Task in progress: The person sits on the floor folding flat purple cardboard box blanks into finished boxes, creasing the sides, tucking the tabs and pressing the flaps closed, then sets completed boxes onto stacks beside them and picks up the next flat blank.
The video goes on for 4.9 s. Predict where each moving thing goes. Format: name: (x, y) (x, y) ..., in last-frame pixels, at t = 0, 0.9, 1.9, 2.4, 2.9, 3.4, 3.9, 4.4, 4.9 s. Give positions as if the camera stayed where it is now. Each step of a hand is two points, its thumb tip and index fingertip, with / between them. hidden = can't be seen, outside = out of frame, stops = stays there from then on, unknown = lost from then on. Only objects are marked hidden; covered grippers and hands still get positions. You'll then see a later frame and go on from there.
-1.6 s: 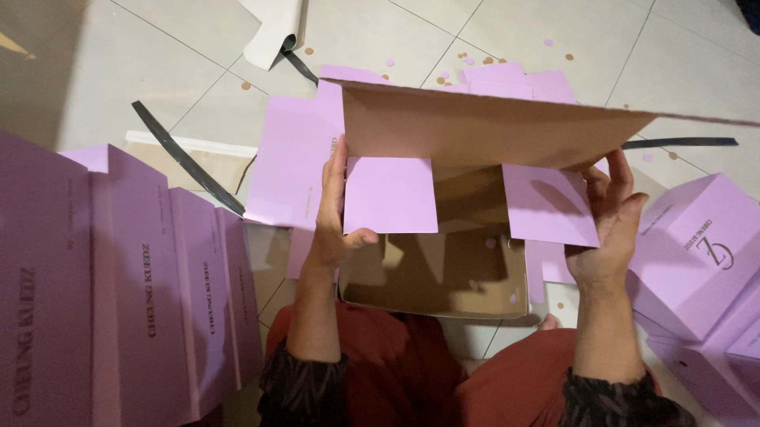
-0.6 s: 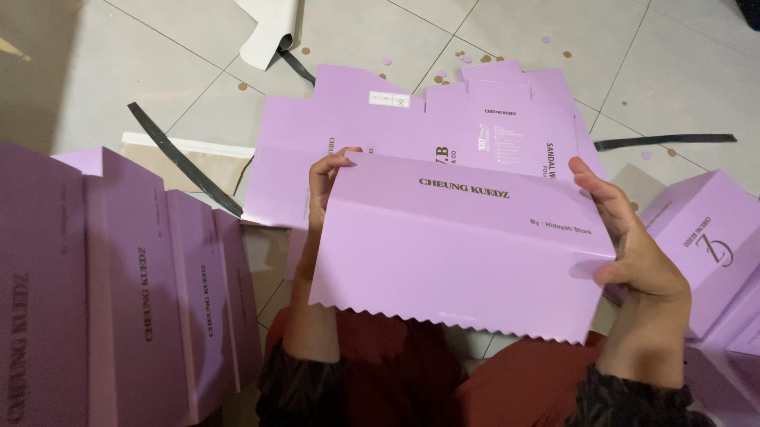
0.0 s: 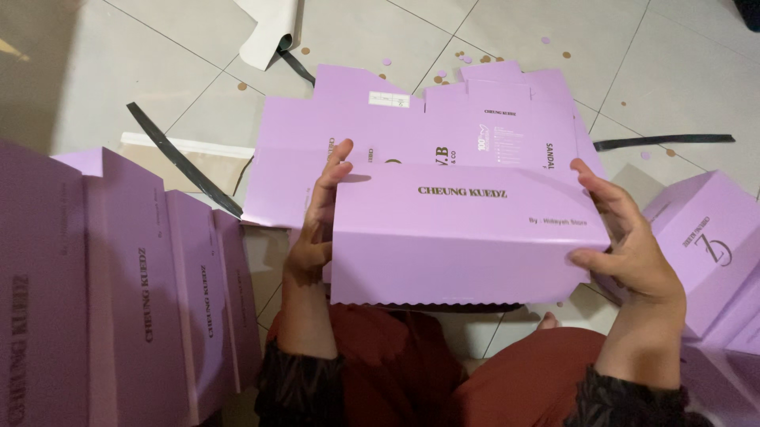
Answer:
purple cardboard shoe box: (461, 231) (459, 205) (459, 194) (461, 207) (461, 220) (470, 217) (456, 222) (437, 216) (438, 215)
left hand: (358, 242)/(349, 163) (366, 210)/(344, 149) (397, 216)/(376, 183) (406, 233)/(376, 175) (402, 219)/(371, 179) (408, 217)/(385, 183) (384, 218)/(366, 182) (381, 232)/(356, 189) (378, 214)/(352, 198)
right hand: (567, 264)/(578, 180) (558, 209)/(584, 165) (536, 217)/(583, 157) (536, 217)/(554, 162) (566, 197)/(564, 171) (541, 221)/(532, 183) (539, 253)/(546, 192) (535, 233)/(539, 190) (540, 215)/(545, 187)

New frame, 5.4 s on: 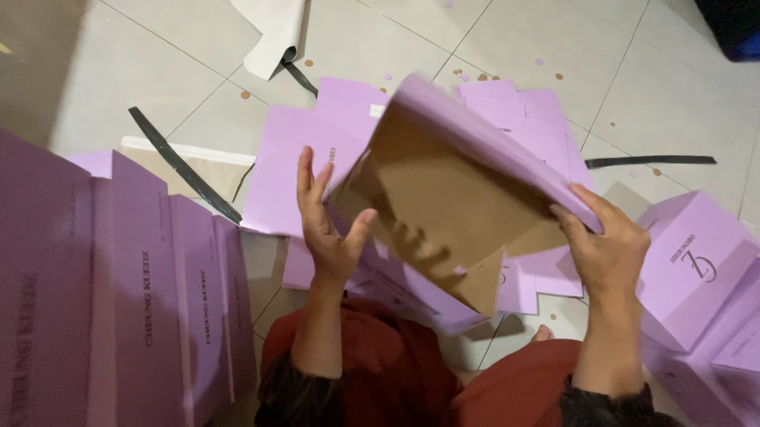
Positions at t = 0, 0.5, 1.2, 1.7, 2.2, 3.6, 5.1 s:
purple cardboard shoe box: (457, 202) (440, 188) (417, 179) (458, 189) (459, 185) (471, 184) (458, 182)
left hand: (374, 206)/(333, 168) (461, 276)/(466, 256) (448, 282)/(446, 217) (425, 257)/(430, 236) (401, 224)/(427, 241) (413, 249)/(394, 265) (427, 277)/(434, 227)
right hand: (557, 209)/(576, 185) (521, 228)/(547, 206) (479, 266)/(482, 262) (469, 277)/(470, 257) (469, 266)/(482, 258) (446, 229)/(460, 207) (563, 218)/(550, 224)

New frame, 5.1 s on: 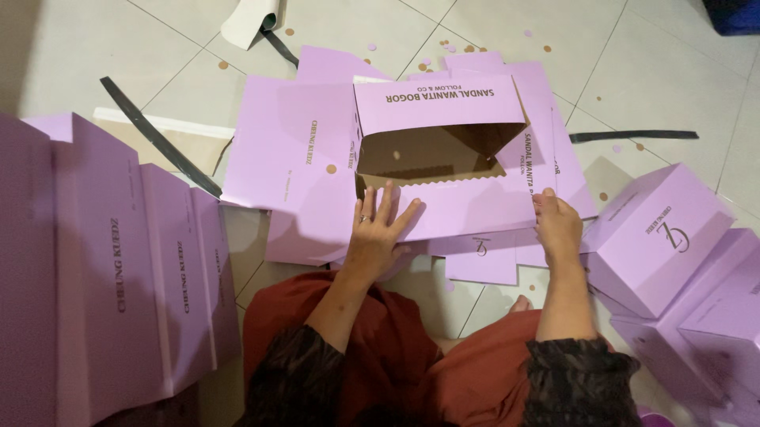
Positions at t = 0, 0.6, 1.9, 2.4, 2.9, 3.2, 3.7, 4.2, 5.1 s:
purple cardboard shoe box: (444, 157) (443, 156) (473, 198) (570, 119) (584, 102) (497, 128) (478, 155) (463, 166) (474, 195)
left hand: (412, 252)/(419, 202) (411, 244)/(396, 229) (377, 215)/(373, 163) (351, 176)/(354, 152) (361, 180)/(377, 157) (371, 190)/(333, 143) (414, 213)/(395, 190) (405, 199)/(340, 145) (400, 189)/(394, 167)
right hand: (547, 193)/(535, 200) (435, 240)/(455, 224) (485, 224)/(506, 222) (605, 146)/(599, 150) (539, 149)/(521, 147) (534, 143)/(515, 139) (503, 158)/(484, 153) (535, 146)/(511, 139) (578, 198)/(549, 200)

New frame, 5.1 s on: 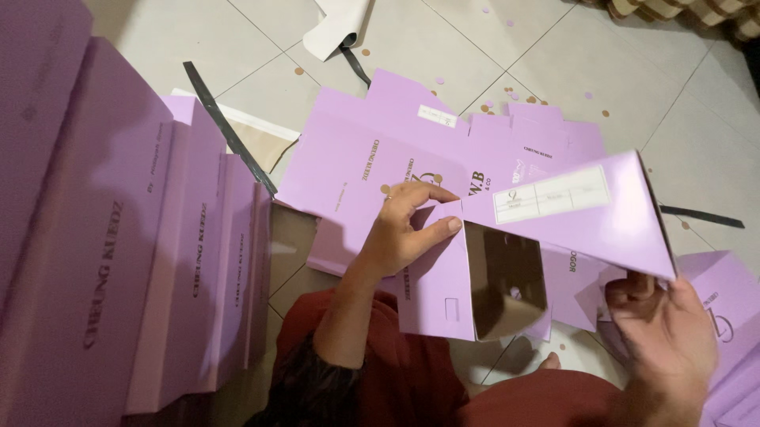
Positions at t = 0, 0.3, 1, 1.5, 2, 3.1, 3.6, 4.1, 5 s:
purple cardboard shoe box: (522, 243) (540, 241) (500, 225) (469, 214) (451, 210) (428, 198) (437, 227) (724, 262) (725, 321)
left hand: (456, 224)/(453, 201) (458, 227)/(456, 215) (403, 188)/(401, 176) (375, 181)/(379, 167) (394, 208)/(360, 158) (377, 215)/(340, 175) (353, 218)/(351, 186) (339, 173)/(344, 160) (342, 181)/(346, 172)
right hand: (624, 267)/(593, 263) (702, 269)/(677, 259) (537, 251)/(531, 258) (483, 250)/(480, 253) (471, 246)/(486, 241) (473, 244)/(512, 218) (527, 288)/(580, 245) (712, 310)/(649, 293) (716, 337)/(654, 322)

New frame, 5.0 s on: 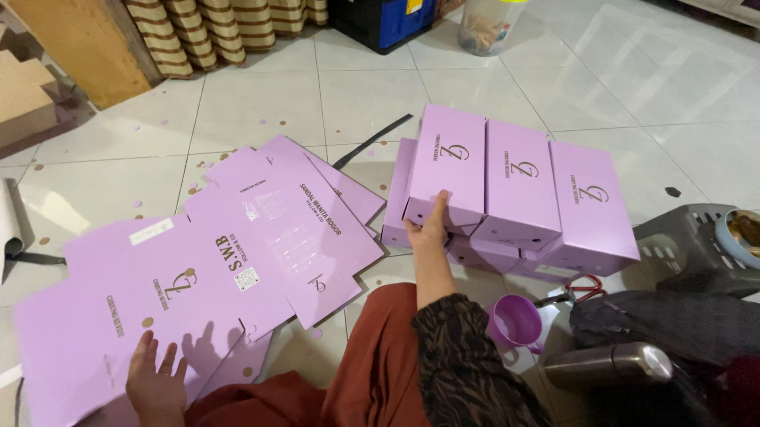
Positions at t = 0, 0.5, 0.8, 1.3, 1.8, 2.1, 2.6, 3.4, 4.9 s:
flat purple cardboard box blank: (214, 267) (214, 267) (214, 267) (214, 267) (214, 267) (214, 267) (236, 260) (211, 260) (214, 267)
left hand: (140, 343)/(146, 331) (140, 343)/(148, 328) (175, 306)/(172, 303) (240, 344)/(226, 332) (256, 332)/(227, 315) (270, 344)/(243, 313) (280, 338)/(249, 310) (260, 297)/(269, 319) (253, 325)/(266, 343)
right hand: (448, 182)/(436, 200) (462, 233)/(458, 236) (449, 239)/(458, 240) (420, 230)/(414, 182) (424, 232)/(432, 182) (337, 299)/(311, 246) (347, 300)/(308, 283) (319, 306)/(295, 293) (300, 310)/(287, 295)

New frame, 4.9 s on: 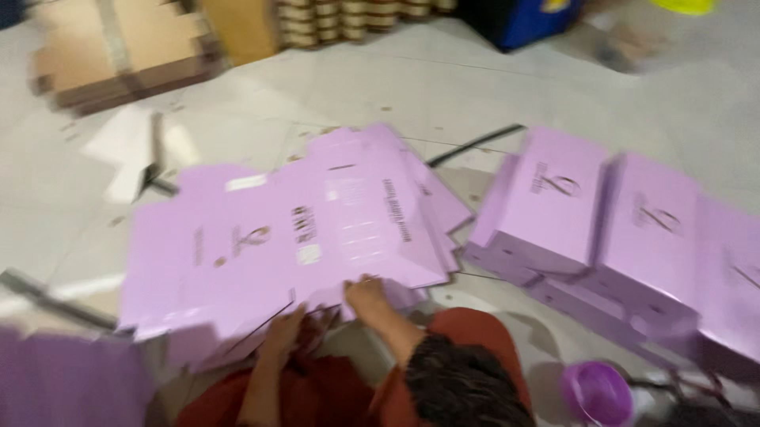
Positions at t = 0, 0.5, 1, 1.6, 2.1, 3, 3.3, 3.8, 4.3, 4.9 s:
flat purple cardboard box blank: (291, 235) (280, 234) (274, 234) (261, 147) (260, 208) (261, 241) (260, 242) (276, 240) (271, 226) (279, 210)
left hand: (308, 298)/(316, 317) (290, 281)/(305, 302) (293, 276)/(302, 295) (267, 178)/(262, 125) (309, 231)/(311, 234) (299, 295)/(306, 289) (305, 318)/(297, 256) (304, 300)/(298, 244) (354, 280)/(333, 273) (238, 259)/(218, 233)
right hand: (354, 297)/(346, 279) (360, 293)/(343, 280) (343, 299)/(337, 285) (406, 214)/(397, 207) (371, 253)/(365, 221) (336, 293)/(332, 288) (323, 272)/(319, 248) (330, 268)/(333, 246) (356, 236)/(364, 228) (554, 207)/(563, 175)

